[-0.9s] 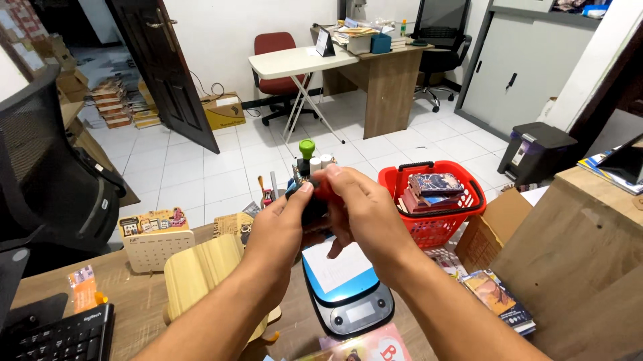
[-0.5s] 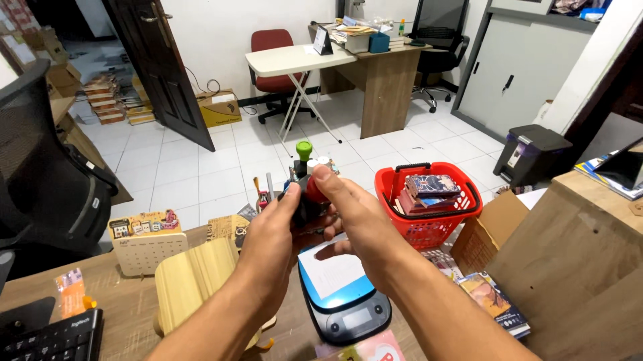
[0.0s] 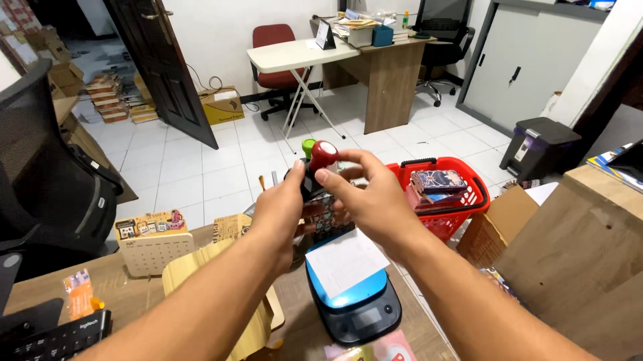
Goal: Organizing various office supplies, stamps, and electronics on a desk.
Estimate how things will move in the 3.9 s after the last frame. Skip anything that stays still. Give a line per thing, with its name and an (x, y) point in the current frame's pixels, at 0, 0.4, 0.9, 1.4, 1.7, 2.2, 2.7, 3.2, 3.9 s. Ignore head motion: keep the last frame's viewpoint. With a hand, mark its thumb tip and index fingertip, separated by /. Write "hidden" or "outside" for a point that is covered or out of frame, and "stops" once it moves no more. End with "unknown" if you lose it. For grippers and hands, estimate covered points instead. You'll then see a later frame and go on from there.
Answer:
red-handled stamp with black base: (318, 168) (338, 129) (350, 129) (335, 156) (333, 152) stops
left hand: (302, 166)/(321, 186) (330, 133)/(331, 153) (301, 141)/(304, 146) (310, 176)/(302, 163) (310, 176)/(306, 170) (310, 179)/(306, 172) (293, 185)/(289, 171) (242, 245)/(244, 226) outside/(133, 339)
right hand: (330, 162)/(331, 162) (336, 127)/(343, 115) (349, 121)/(353, 114) (335, 155)/(336, 144) (330, 153)/(331, 144) (329, 155)/(333, 140) (342, 158)/(351, 138) (300, 216)/(309, 201) (243, 337)/(251, 313)

